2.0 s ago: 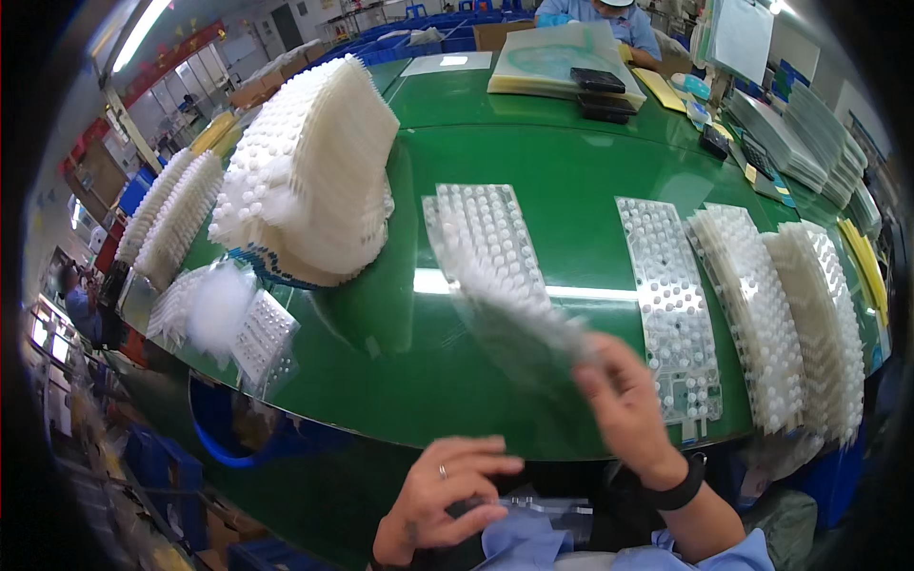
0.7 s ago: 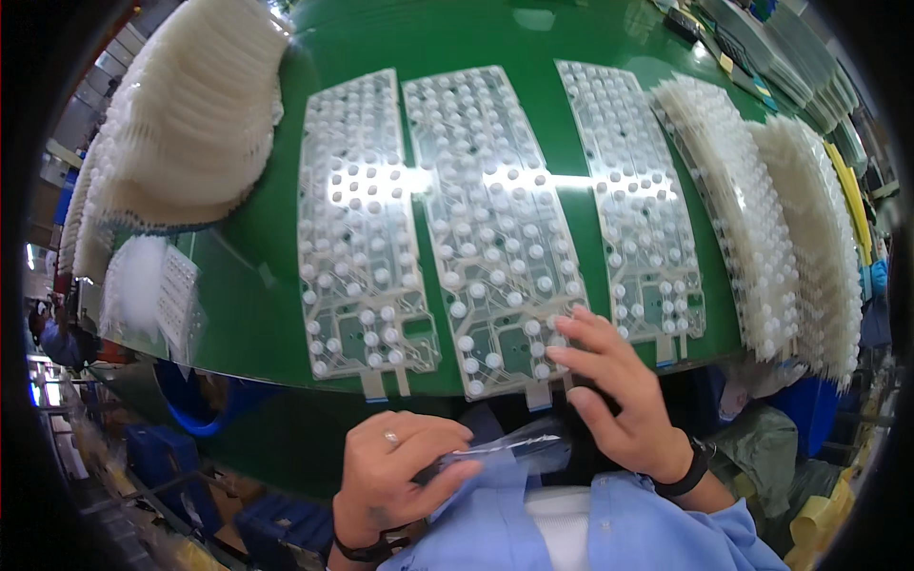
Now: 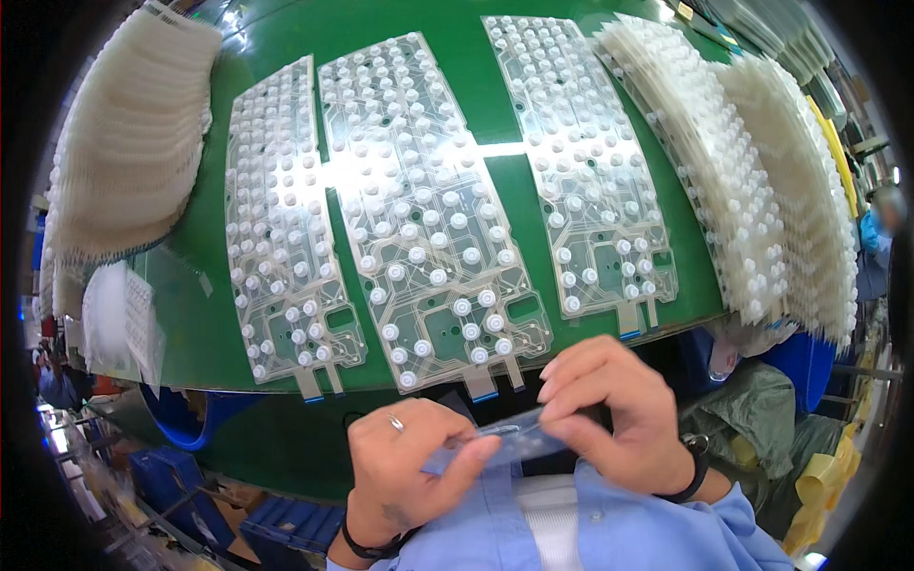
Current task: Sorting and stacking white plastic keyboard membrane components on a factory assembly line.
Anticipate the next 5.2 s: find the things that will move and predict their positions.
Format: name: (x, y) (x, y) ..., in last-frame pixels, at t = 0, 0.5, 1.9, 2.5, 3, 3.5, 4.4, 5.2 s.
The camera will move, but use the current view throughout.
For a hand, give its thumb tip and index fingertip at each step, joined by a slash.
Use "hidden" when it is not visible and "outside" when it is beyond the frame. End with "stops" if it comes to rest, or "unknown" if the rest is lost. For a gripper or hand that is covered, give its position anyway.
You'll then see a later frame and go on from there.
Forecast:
clear sticker backing sheet: (507, 438) (536, 426) (529, 430) (528, 426) (524, 446) (550, 406) (546, 416) (544, 416)
small clear sticker: hidden hidden hidden hidden hidden (569, 360) (537, 337) (540, 341)
left hand: (495, 444)/(468, 441) (503, 443)/(470, 434) (505, 451)/(461, 444) (502, 445)/(461, 437) (509, 441)/(476, 450) (521, 434)/(493, 424) (523, 447)/(482, 436) (519, 439)/(483, 440)
right hand: (550, 421)/(552, 405) (615, 313)/(613, 304) (566, 312)/(563, 303) (567, 318)/(566, 271) (566, 457)/(556, 433) (593, 347)/(590, 332) (565, 328)/(562, 321) (568, 345)/(558, 325)

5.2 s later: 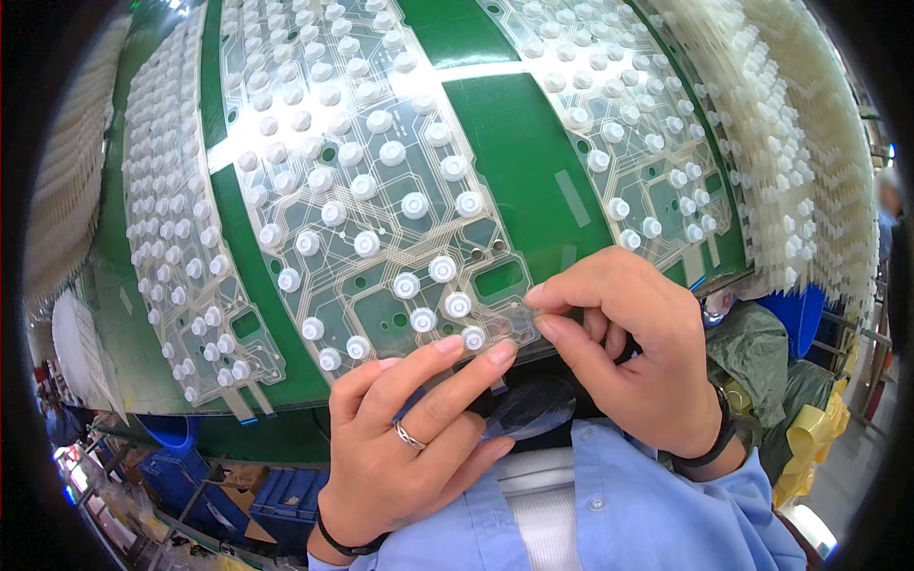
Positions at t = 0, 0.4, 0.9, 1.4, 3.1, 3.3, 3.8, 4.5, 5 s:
clear keyboard membrane with white domes: (350, 157) (350, 157) (400, 171) (593, 55) (611, 66) stops
clear keyboard membrane with white domes: (171, 217) (171, 217) (171, 217) (154, 202) (297, 175) stops
clear sticker backing sheet: (528, 410) (532, 412) (539, 487) (305, 434) (479, 427) (478, 428) (477, 425) (471, 423) (445, 429)
left hand: (499, 439)/(454, 447) (499, 441)/(456, 445) (506, 506)/(473, 497) (269, 457)/(257, 445) (446, 450)/(387, 452) (450, 461)/(383, 457) (446, 452)/(382, 462) (438, 443)/(381, 450) (401, 435)/(349, 441)
right hand: (556, 321)/(542, 299) (552, 293)/(551, 245) (560, 398)/(547, 385) (710, 238)/(707, 185) (519, 275)/(520, 263) (518, 278)/(517, 271) (519, 275)/(518, 269) (562, 281)/(547, 216) (519, 390)/(538, 265)

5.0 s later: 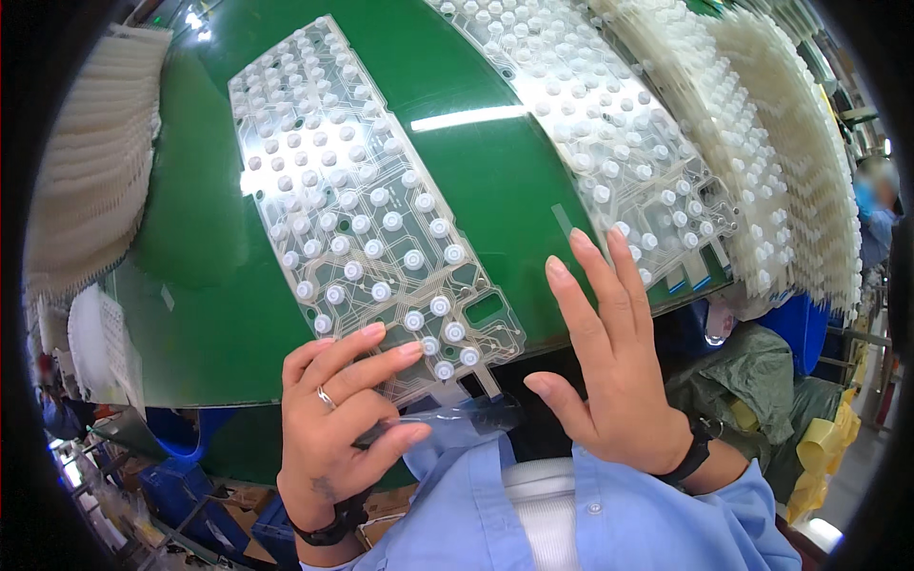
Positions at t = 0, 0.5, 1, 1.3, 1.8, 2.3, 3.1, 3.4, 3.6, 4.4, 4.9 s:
clear keyboard membrane with white domes: (350, 200) (350, 200) (350, 200) (350, 200) (350, 200) (350, 200) (350, 200) (350, 200) (350, 200) (370, 190) (398, 196)
clear sticker backing sheet: (464, 421) (494, 429) (526, 455) (518, 474) (508, 403) (512, 407) (510, 408) (505, 406) (502, 410) (291, 431) (89, 318)
small clear sticker: hidden hidden hidden hidden (518, 344) (499, 332) (496, 328) (493, 328) (497, 332) hidden hidden
left hand: (425, 426)/(378, 429) (457, 445)/(409, 442) (529, 466)/(498, 459) (527, 484)/(487, 471) (480, 431)/(449, 427) (488, 443)/(448, 435) (491, 446)/(445, 440) (492, 442)/(449, 440) (488, 442)/(451, 441) (237, 454)/(241, 439) (97, 336)/(96, 334)
right hand: (528, 384)/(542, 276) (530, 441)/(535, 354) (547, 461)/(536, 422) (569, 470)/(574, 460) (543, 330)/(539, 321) (525, 313)/(525, 311) (523, 314)/(522, 310) (524, 312)/(519, 306) (534, 328)/(518, 311) (556, 313)/(535, 281) (532, 392)/(519, 402)

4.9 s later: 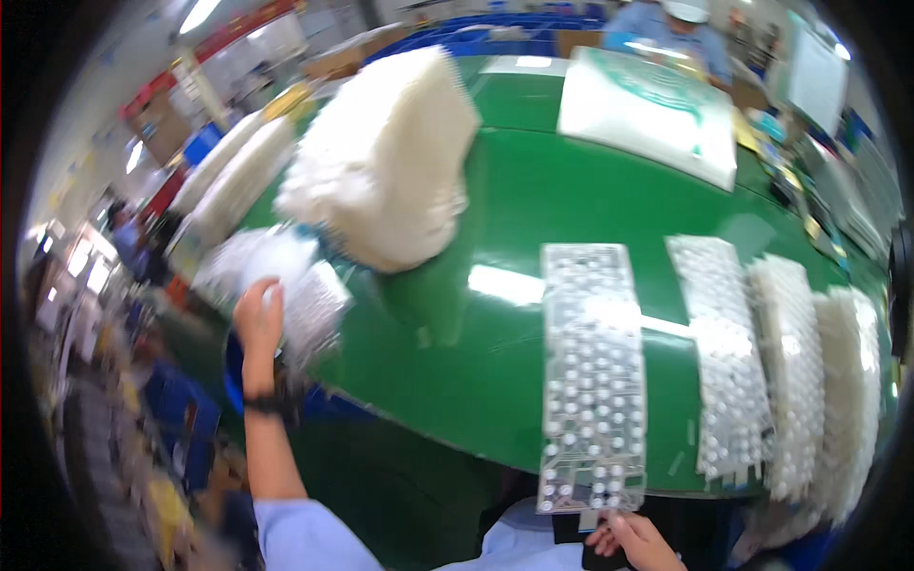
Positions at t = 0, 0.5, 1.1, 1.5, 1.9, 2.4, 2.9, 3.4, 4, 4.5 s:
clear keyboard membrane with white domes: (594, 374) (630, 384) (710, 383) (711, 423) (767, 397) (779, 374) (718, 437) (637, 455) hidden hidden
stack of white keyboard membranes: (790, 371) (790, 371) (790, 371) (790, 371) (790, 371) (769, 379) (700, 438) (627, 445) (668, 394) (678, 354)
left hand: (277, 290)/(274, 286) (579, 512)/(598, 477) (653, 505)/(677, 462) (630, 498)/(666, 431) (699, 288)/(682, 220) (774, 256)/(752, 235) (665, 340)/(629, 306) (525, 387)/(505, 376) (536, 436)/(510, 310) (539, 405)/(502, 311)
right hand: (609, 525)/(593, 532) (663, 494)/(672, 445) (695, 512)/(699, 498) (696, 528)/(717, 493) (751, 536)/(773, 512) (769, 503)/(774, 489) (745, 521)/(751, 495) (761, 458)/(741, 423) (748, 471)/(787, 385) (754, 445)/(781, 385)

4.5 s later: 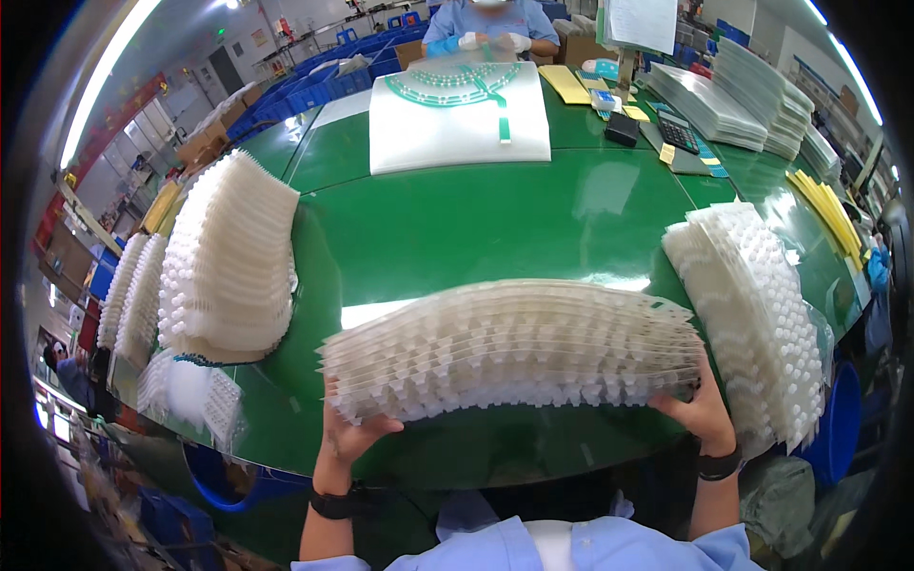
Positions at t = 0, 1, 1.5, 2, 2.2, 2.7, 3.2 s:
stack of white keyboard membranes: (514, 350) (519, 393) (511, 397) (533, 404) (535, 412) (803, 303) (787, 302)
left hand: (397, 430)/(351, 359) (373, 475)/(327, 350) (376, 412)/(359, 362) (361, 352)/(386, 346) (364, 392)/(372, 354) (742, 153)/(719, 146) (735, 179)/(720, 191)
right hand: (646, 406)/(667, 335) (640, 441)/(658, 341) (636, 430)/(641, 371) (659, 440)/(659, 393) (650, 444)/(653, 393) (834, 447)/(842, 420) (822, 443)/(818, 425)

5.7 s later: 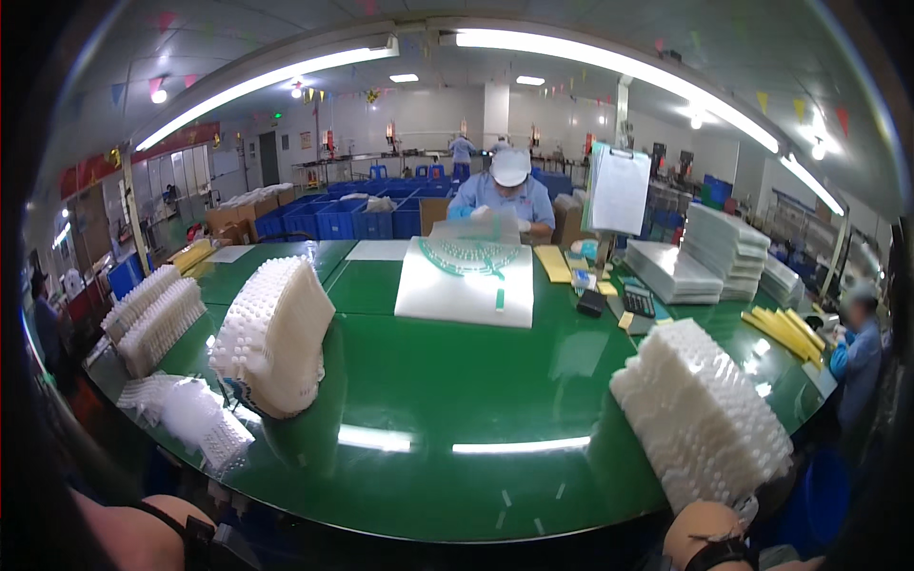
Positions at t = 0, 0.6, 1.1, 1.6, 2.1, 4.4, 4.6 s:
right hand: (759, 558)/(712, 544) (583, 465)/(531, 426) (483, 445)/(453, 419) (340, 379)/(342, 376) (318, 370)/(322, 374) (417, 532)/(417, 485) (433, 522)/(429, 477)

